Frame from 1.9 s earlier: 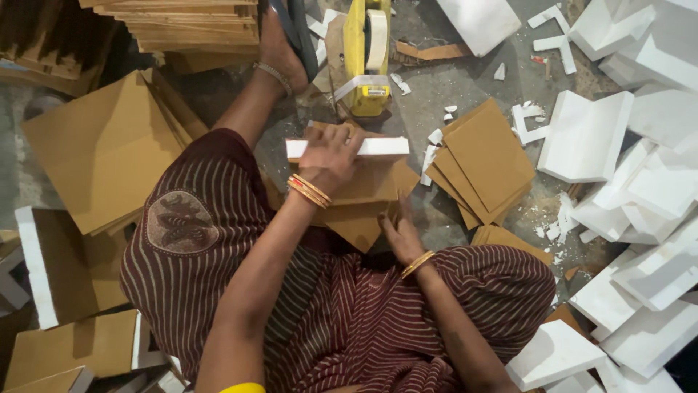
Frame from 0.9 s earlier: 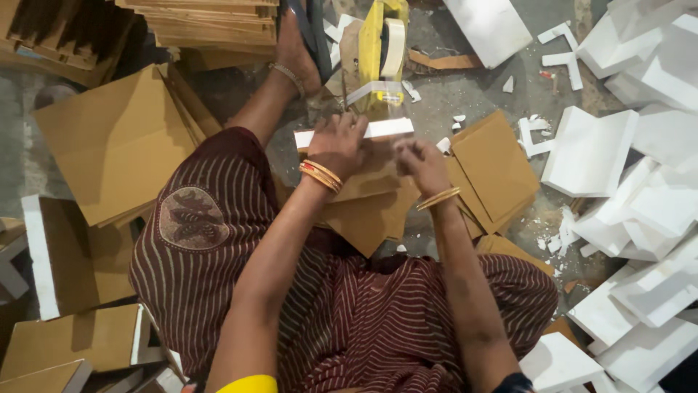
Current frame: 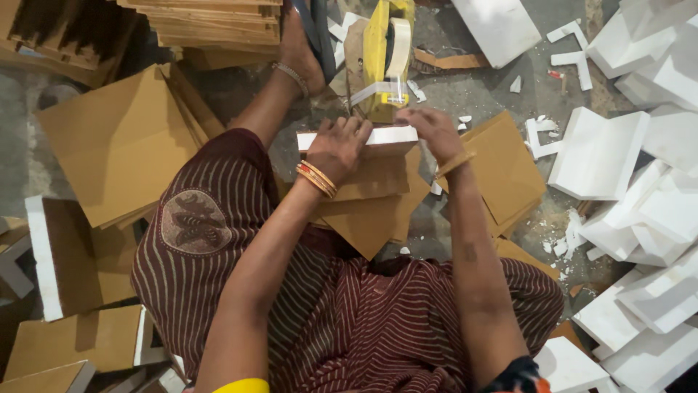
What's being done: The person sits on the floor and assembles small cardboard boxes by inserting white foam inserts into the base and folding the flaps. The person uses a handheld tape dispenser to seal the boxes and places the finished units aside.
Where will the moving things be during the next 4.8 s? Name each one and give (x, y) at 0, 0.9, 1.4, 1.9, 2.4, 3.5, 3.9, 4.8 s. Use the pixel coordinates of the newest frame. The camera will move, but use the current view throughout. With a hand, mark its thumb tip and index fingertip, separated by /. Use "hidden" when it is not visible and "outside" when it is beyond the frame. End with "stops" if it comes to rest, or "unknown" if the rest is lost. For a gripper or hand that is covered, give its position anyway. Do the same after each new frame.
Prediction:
cardboard-covered foam corner: (365, 162) (378, 178) (398, 177) (399, 177) (427, 166) (424, 166) (421, 176) (499, 180)
left hand: (360, 147)/(367, 126) (375, 169)/(389, 151) (349, 155)/(357, 139) (365, 156)/(368, 138) (379, 144)/(380, 133) (375, 160)/(377, 126) (373, 169)/(376, 147) (357, 174)/(342, 138)
right hand: (413, 119)/(404, 118) (423, 146)/(426, 134) (451, 165)/(438, 136) (408, 112)/(407, 111) (397, 166)/(393, 163) (392, 116)/(392, 119) (395, 138)/(396, 137) (515, 210)/(523, 206)

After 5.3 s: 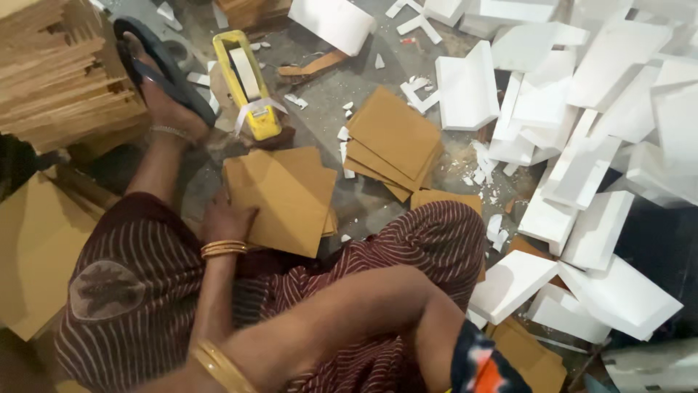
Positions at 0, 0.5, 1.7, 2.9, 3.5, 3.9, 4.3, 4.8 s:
white L-shaped foam insert: (468, 87) (459, 92) (466, 85) (281, 212) (270, 193) (271, 188) stops
larger brown cardboard sheet: (286, 201) (288, 205) (308, 205) (279, 187) (269, 165) (268, 162) stops
left hand: (258, 209)/(227, 189) (256, 209)/(237, 198) (287, 178)/(293, 156) (280, 210)/(268, 190) (262, 187)/(249, 165) (261, 182)/(247, 165) (262, 183)/(250, 164) (259, 182)/(249, 159)
right hand: (291, 193)/(299, 181) (439, 116)/(467, 95) (478, 117)/(498, 105) (319, 199)/(301, 173) (289, 177)/(299, 136) (311, 163)/(316, 142) (400, 148)/(417, 124) (409, 135)/(421, 108)

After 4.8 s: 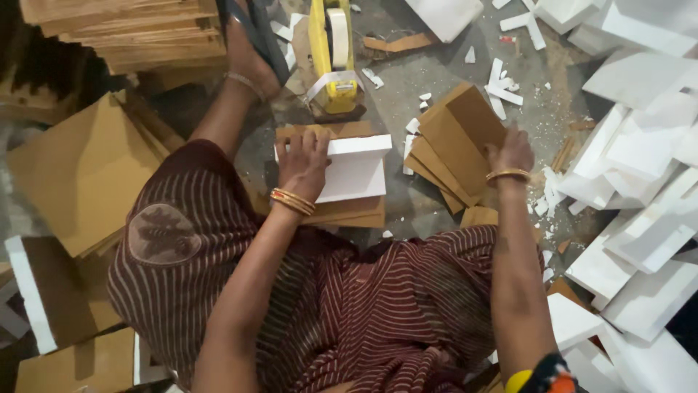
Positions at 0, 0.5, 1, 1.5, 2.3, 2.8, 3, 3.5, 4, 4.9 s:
white L-shaped foam insert: (341, 168) (340, 170) (336, 151) (342, 151) (328, 147) (334, 144) (325, 145) (323, 150) (328, 147) (328, 140)
smaller brown cardboard sheet: (464, 136) (335, 218) (329, 183) (334, 181) (331, 181) (338, 178) (322, 182) (319, 182) (328, 182) (317, 175)
right hand: (489, 147)/(514, 121) (382, 210)/(379, 205) (356, 164)/(351, 146) (356, 167)/(392, 121) (343, 164)/(362, 140) (387, 159)/(376, 137) (406, 105)/(393, 105) (363, 75)/(360, 78) (356, 79)/(355, 83) (376, 132)/(372, 133)

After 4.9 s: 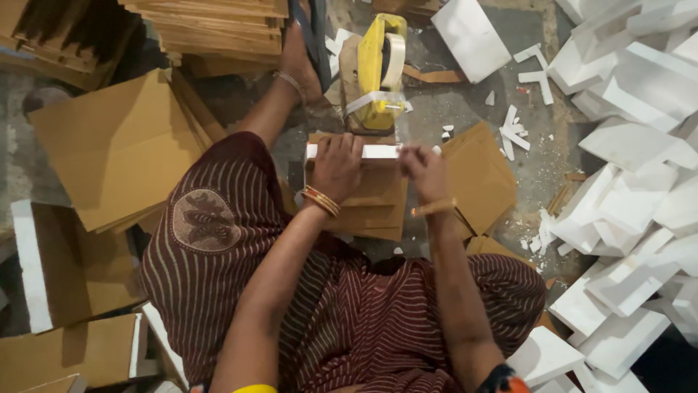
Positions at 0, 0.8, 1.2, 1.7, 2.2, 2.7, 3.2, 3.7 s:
white L-shaped foam insert: (362, 153) (363, 152) (363, 152) (369, 159) (376, 163) (393, 159) (403, 153) (414, 154)
smaller brown cardboard sheet: (360, 183) (364, 183) (365, 184) (366, 189) (372, 194) (382, 186) (393, 181) (403, 183)
left hand: (361, 163)/(356, 148) (355, 161)/(354, 146) (352, 159)/(355, 143) (357, 166)/(365, 152) (366, 166)/(373, 152) (344, 160)/(358, 139) (366, 158)/(372, 139) (377, 165)/(377, 143)
right hand: (404, 153)/(398, 154) (411, 165)/(412, 152) (391, 124)/(389, 124) (397, 155)/(389, 148) (403, 181)/(409, 159) (435, 124)/(427, 111) (404, 142)/(402, 141) (385, 168)/(381, 172)

